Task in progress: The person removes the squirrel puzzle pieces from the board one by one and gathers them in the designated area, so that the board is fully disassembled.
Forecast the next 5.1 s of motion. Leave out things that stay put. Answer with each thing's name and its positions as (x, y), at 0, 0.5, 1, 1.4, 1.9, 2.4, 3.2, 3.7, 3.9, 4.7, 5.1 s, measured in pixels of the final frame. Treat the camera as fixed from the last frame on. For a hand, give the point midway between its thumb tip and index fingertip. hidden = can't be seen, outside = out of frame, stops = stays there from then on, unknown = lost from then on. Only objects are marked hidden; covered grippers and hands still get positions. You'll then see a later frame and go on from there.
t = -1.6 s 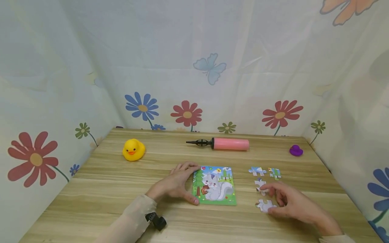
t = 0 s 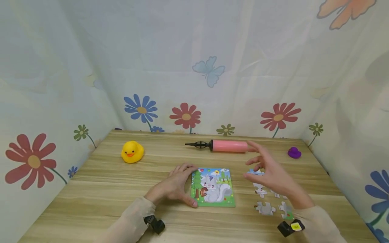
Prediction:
treetop and sky corner puzzle piece: (199, 175) (199, 175) (199, 175) (199, 175) (199, 175) (199, 175) (199, 174) (199, 174) (201, 174) (203, 173) (205, 168)
right hand: (239, 156) (221, 154) (209, 159) (203, 170) (200, 177) (199, 177) (198, 174) (199, 175) (199, 175) (201, 173) (203, 167)

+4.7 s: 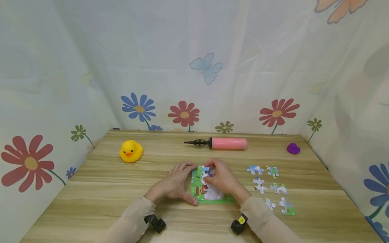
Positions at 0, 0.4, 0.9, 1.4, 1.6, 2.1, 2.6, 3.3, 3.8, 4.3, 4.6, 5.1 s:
treetop and sky corner puzzle piece: (202, 171) (204, 166) (225, 147) (240, 146) (241, 152) (240, 164) (238, 170) stops
right hand: (201, 171) (202, 165) (222, 148) (237, 146) (239, 152) (236, 162) (234, 168) (234, 169) (235, 163) (234, 149) (227, 150) (211, 161)

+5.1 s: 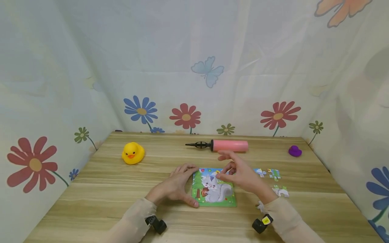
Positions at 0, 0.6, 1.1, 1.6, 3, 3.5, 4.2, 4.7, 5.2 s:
green and white edge puzzle piece: (201, 184) (201, 184) (201, 184) (201, 184) (203, 182) (203, 182) (203, 180) (214, 163) (227, 151)
right hand: (212, 163) (201, 177) (200, 183) (199, 185) (201, 183) (200, 182) (200, 179) (211, 163) (223, 153)

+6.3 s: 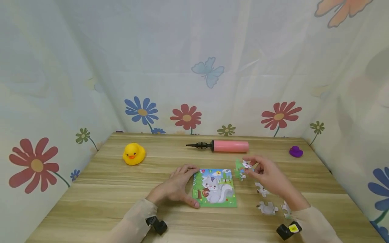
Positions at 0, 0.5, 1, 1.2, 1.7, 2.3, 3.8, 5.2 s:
green and white edge puzzle piece: (243, 165) (244, 181) (244, 187) stops
right hand: (238, 165) (238, 182) (238, 187) (238, 187) (238, 188) (238, 187) (217, 165) (202, 187)

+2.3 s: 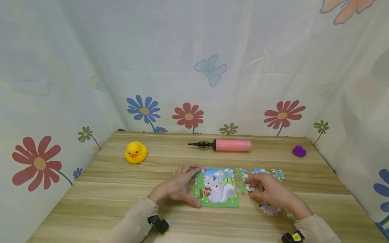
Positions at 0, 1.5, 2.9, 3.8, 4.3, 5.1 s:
right hand: (240, 187) (219, 165) (204, 186) (202, 191) stops

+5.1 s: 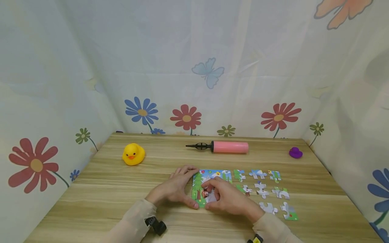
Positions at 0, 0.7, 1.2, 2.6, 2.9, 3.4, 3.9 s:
tree trunk and acorn corner puzzle piece: (202, 194) (204, 192) (215, 177) (247, 195) (246, 203) stops
right hand: (199, 194) (201, 190) (211, 175) (242, 194) (242, 201) stops

